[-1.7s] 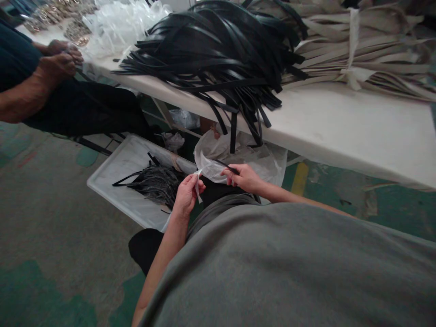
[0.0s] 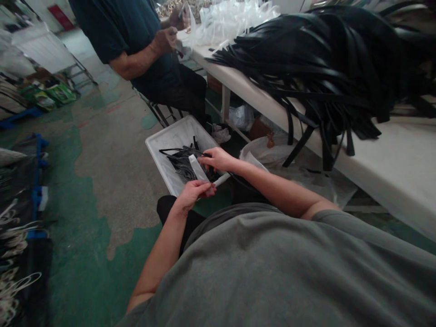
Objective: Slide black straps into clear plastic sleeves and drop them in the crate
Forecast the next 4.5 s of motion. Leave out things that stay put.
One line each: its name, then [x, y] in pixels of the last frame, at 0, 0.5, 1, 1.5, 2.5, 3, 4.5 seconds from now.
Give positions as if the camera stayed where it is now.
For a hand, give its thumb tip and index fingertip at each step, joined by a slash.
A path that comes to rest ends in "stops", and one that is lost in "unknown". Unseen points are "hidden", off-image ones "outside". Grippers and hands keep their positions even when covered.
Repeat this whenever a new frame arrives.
black strap: [207, 155] [211, 172] [208, 172] [215, 175] [194, 170] [207, 178] [212, 177]
clear plastic sleeve: [198, 170] [183, 167] [189, 169] [185, 171] [182, 168] [189, 171] [202, 169]
left hand: [211, 182]/[211, 185] [177, 160]/[181, 162] [191, 162]/[193, 164] [185, 167]/[187, 166] [205, 170]/[203, 174] [202, 170]/[199, 173] [206, 170]/[205, 172]
right hand: [198, 159]/[202, 165] [211, 174]/[217, 180] [206, 175]/[212, 177] [222, 181]/[227, 184] [211, 175]/[216, 180] [211, 177]/[216, 182] [212, 169]/[212, 177]

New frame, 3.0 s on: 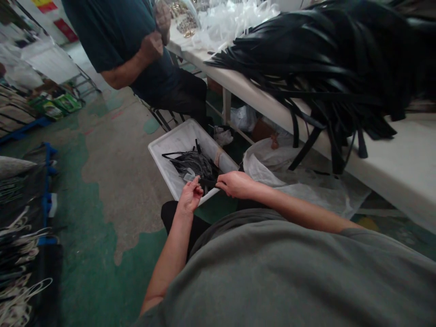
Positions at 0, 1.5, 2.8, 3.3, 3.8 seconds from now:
black strap: [210, 184] [215, 183] [208, 205] [220, 215] [236, 184]
clear plastic sleeve: [191, 177] [204, 175] [199, 195] [217, 218] [233, 200]
left hand: [204, 176]/[202, 178] [209, 176]/[207, 178] [186, 160]/[190, 158] [209, 187]/[214, 185] [231, 205]/[236, 204]
right hand: [214, 184]/[219, 188] [215, 175]/[215, 183] [229, 178]/[223, 184] [215, 153]/[207, 157] [238, 169]/[229, 175]

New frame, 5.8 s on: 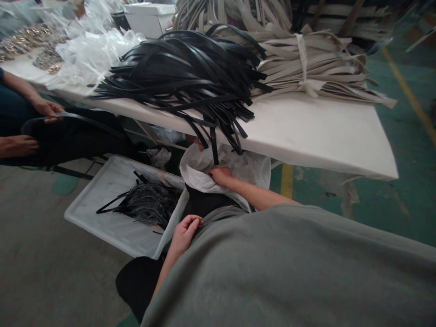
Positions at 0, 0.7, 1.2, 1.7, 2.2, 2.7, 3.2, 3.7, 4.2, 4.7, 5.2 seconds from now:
black strap: hidden [187, 182] [162, 182] [169, 184] [156, 184] [148, 214] [139, 208] [135, 195] [152, 230] stops
clear plastic sleeve: hidden [140, 145] [114, 205] [127, 215] [156, 238] [154, 237] [149, 225] [142, 230] [131, 232] [130, 229] [134, 228]
right hand: [212, 176]/[211, 178] [124, 157]/[145, 175] [74, 130]/[94, 152] [99, 132]/[103, 143] [148, 193]/[148, 188] [141, 229]/[145, 225] [136, 218]/[138, 216] [134, 204]/[140, 211] [152, 241]/[171, 245] [150, 239]/[166, 246] [151, 238]/[166, 245]

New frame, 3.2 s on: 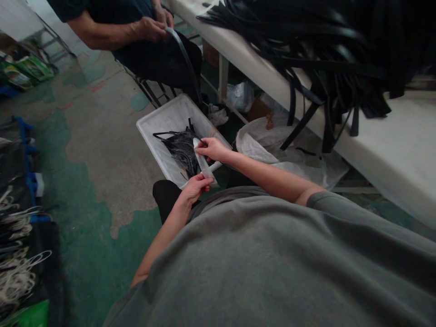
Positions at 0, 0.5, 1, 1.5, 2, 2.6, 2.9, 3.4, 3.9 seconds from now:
black strap: [202, 144] [203, 132] [206, 166] [202, 164] [203, 164] [203, 164] [202, 165] [202, 164] [194, 159]
clear plastic sleeve: [202, 162] [196, 162] [186, 160] [187, 157] [189, 157] [188, 160] [188, 158] [185, 161] [182, 157]
left hand: [214, 180]/[212, 179] [203, 168]/[203, 172] [185, 156]/[185, 158] [190, 153]/[189, 157] [190, 153]/[190, 157] [189, 157]/[189, 160] [188, 154]/[189, 158] [190, 159]/[189, 162] [198, 160]/[198, 163]
right hand: [196, 150]/[197, 150] [199, 139]/[200, 148] [203, 174]/[214, 187] [200, 173]/[209, 185] [201, 172]/[209, 184] [200, 168]/[209, 182] [199, 172]/[208, 184] [209, 169]/[203, 162] [212, 159]/[203, 148]

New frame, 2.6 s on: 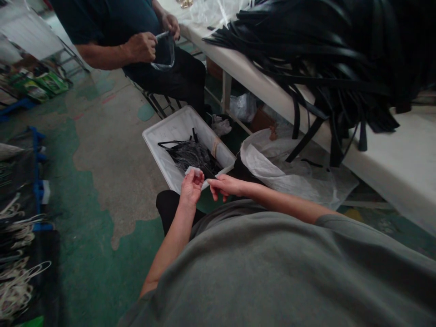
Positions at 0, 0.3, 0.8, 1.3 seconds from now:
black strap: [208, 176] [207, 178] [207, 176] [198, 171]
left hand: [194, 169]/[193, 172] [193, 166]/[193, 170] [194, 171]/[194, 174] [203, 172]/[202, 176]
right hand: [205, 181]/[214, 196] [204, 185]/[213, 198] [213, 182]/[207, 175] [216, 172]/[208, 161]

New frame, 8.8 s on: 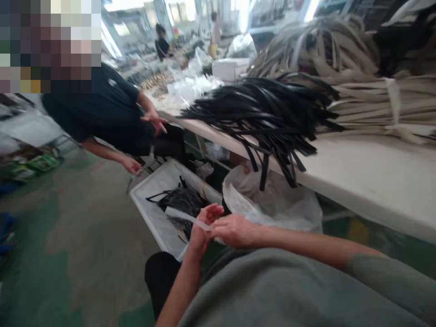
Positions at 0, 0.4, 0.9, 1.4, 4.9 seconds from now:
clear plastic sleeve: [187, 218] [166, 200] [175, 203] [172, 228] hidden
left hand: [201, 208]/[214, 207] [187, 222]/[197, 215] [180, 241]/[183, 235] [175, 225]/[175, 220] unknown
right hand: [217, 236]/[211, 241] [175, 210]/[167, 212] [171, 168]/[170, 172] [171, 218]/[182, 229] [212, 132]/[216, 129]

